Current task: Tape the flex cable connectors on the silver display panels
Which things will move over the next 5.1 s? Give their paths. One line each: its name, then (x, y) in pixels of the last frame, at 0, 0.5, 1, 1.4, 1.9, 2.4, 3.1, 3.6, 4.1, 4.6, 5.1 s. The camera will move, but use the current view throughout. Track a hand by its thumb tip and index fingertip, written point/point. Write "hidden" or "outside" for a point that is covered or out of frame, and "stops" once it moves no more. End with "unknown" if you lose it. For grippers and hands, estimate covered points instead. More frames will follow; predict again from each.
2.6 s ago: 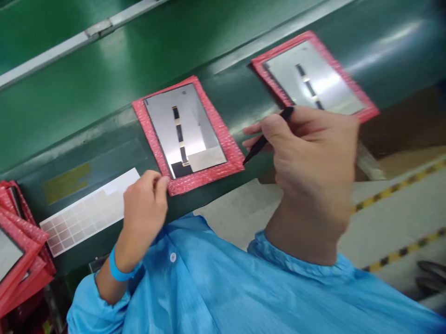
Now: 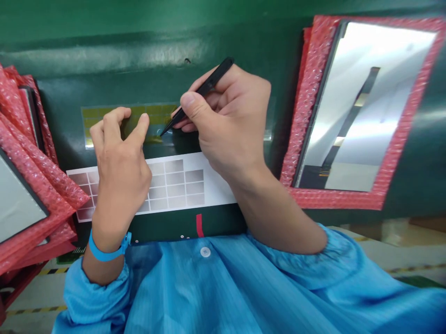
black tweezers: (197, 96) (350, 54) outside outside outside outside outside outside outside outside outside
small yellow tape piece: (155, 139) (222, 127) (373, 149) (382, 150) (373, 150) (378, 150) (377, 149) (341, 153) (327, 154) stops
left hand: (135, 142)/(151, 118) (132, 134)/(143, 111) (324, 166)/(356, 146) (317, 168)/(348, 147) (311, 170)/(345, 146) (314, 170)/(352, 147) (312, 171)/(356, 148) (329, 175)/(372, 159) (317, 182)/(353, 154) (330, 192)/(349, 155) (210, 182)/(205, 149)

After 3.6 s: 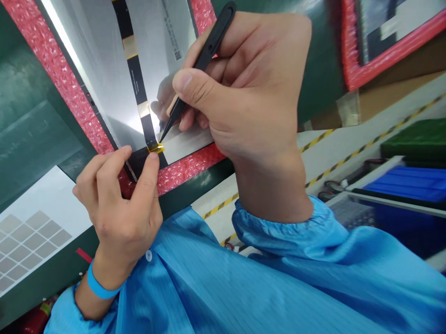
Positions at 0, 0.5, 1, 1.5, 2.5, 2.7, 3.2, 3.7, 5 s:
black tweezers: (197, 71) (213, 63) (203, 81) (43, 199) outside (30, 211) (202, 87) (191, 85) (196, 87)
small gray tape patch: hidden hidden hidden hidden (10, 277) (29, 259) (162, 153) (150, 151) (154, 150)
left hand: (149, 181)/(163, 155) (164, 179)/(164, 147) (180, 181)/(162, 148) (63, 238)/(32, 218) (73, 231)/(35, 214) (62, 234)/(21, 218) (134, 176)/(135, 157) (138, 177)/(138, 155) (148, 177)/(151, 153)
right hand: (146, 65)/(183, 89) (182, 56)/(207, 76) (171, 54)/(197, 72) outside/(42, 183) outside/(18, 228) outside/(54, 183) (174, 65)/(192, 88) (158, 75)/(182, 93) (170, 83)/(184, 95)

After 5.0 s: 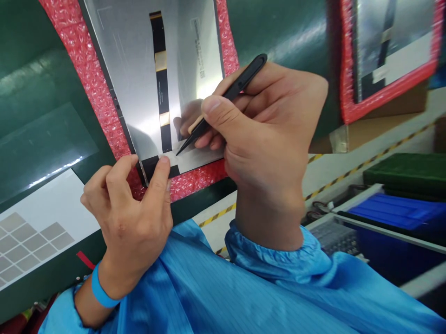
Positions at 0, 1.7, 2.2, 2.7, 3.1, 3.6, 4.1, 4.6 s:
black tweezers: (221, 104) (222, 102) (155, 127) (20, 178) (2, 243) outside outside outside
silver display panel on red bubble wrap: (159, 65) (153, 95) hidden outside outside stops
left hand: (159, 184)/(166, 161) (148, 133)/(110, 105) unknown
right hand: (194, 97)/(209, 110) (225, 71)/(232, 87) unknown

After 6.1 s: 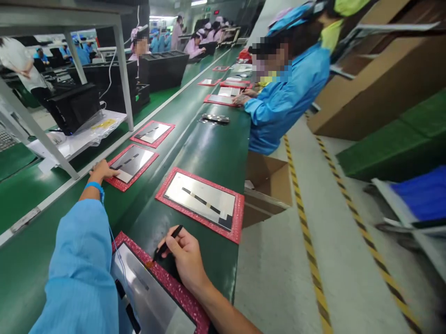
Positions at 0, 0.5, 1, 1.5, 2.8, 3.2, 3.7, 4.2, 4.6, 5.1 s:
black tweezers: (167, 243) (167, 241) (182, 228) (191, 251) (172, 328) (173, 324) (174, 327) (180, 329) outside outside
silver display panel on red bubble wrap: (130, 164) (127, 168) (131, 214) (140, 320) (148, 318) stops
small yellow tape piece: (148, 264) (147, 260) (161, 261) (174, 262) outside outside outside outside stops
right hand: (166, 233)/(167, 240) (163, 228)/(164, 234) (185, 214)/(177, 216) (188, 237)/(194, 247) (157, 324)/(169, 332) (163, 317)/outside (160, 319)/outside (174, 320)/outside outside outside

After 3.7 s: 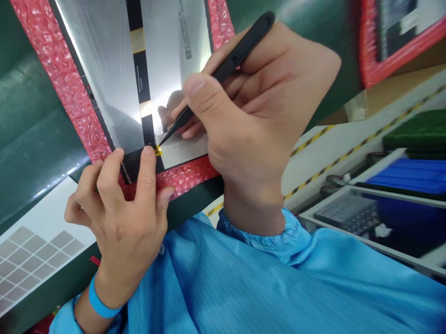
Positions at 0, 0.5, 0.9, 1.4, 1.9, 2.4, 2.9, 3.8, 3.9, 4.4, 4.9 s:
black tweezers: (216, 79) (214, 99) (57, 239) (42, 244) (33, 261) (203, 98) (201, 88) (198, 90) (197, 90) (198, 89) (203, 100)
small yellow tape piece: (157, 151) (147, 168) (147, 168) (147, 168) (147, 168) (147, 168) hidden hidden hidden hidden hidden
small gray tape patch: hidden hidden (60, 261) (60, 261) (50, 274) (154, 162) (154, 157) (152, 158) (151, 158) (156, 155) hidden
left hand: (165, 188)/(152, 151) (182, 197)/(158, 161) (79, 249)/(47, 233) (92, 247)/(54, 229) (89, 246)/(50, 229) (105, 217)/(100, 195) (133, 181)/(129, 159) (135, 182)/(134, 158) (135, 183)/(134, 159) (142, 184)/(149, 159) (151, 184)/(145, 159)
right hand: (181, 67)/(196, 95) (197, 94)/(215, 104) (32, 239)/(59, 230) (12, 263)/(53, 231) outside/(47, 244) (181, 72)/(200, 89) (173, 79)/(184, 95) (166, 81)/(180, 97) (165, 80)/(179, 99) (174, 80)/(184, 99) (180, 79)/(188, 96)

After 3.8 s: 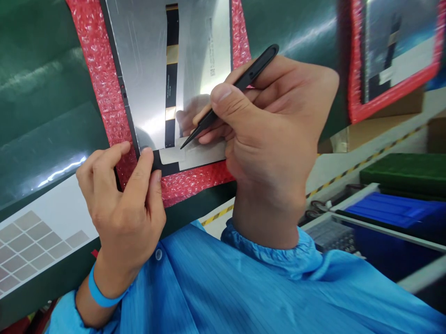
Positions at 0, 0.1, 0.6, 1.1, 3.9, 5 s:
black tweezers: (229, 96) (229, 96) (228, 97) (229, 107) hidden hidden
silver display panel on red bubble wrap: hidden hidden hidden hidden outside (168, 78)
left hand: (151, 177)/(154, 153) (150, 177)/(154, 154) (157, 179)/(168, 156) (163, 181)/(162, 157) unknown
right hand: (201, 85)/(211, 101) (201, 84)/(211, 102) (206, 85)/(213, 104) (211, 85)/(216, 101) unknown

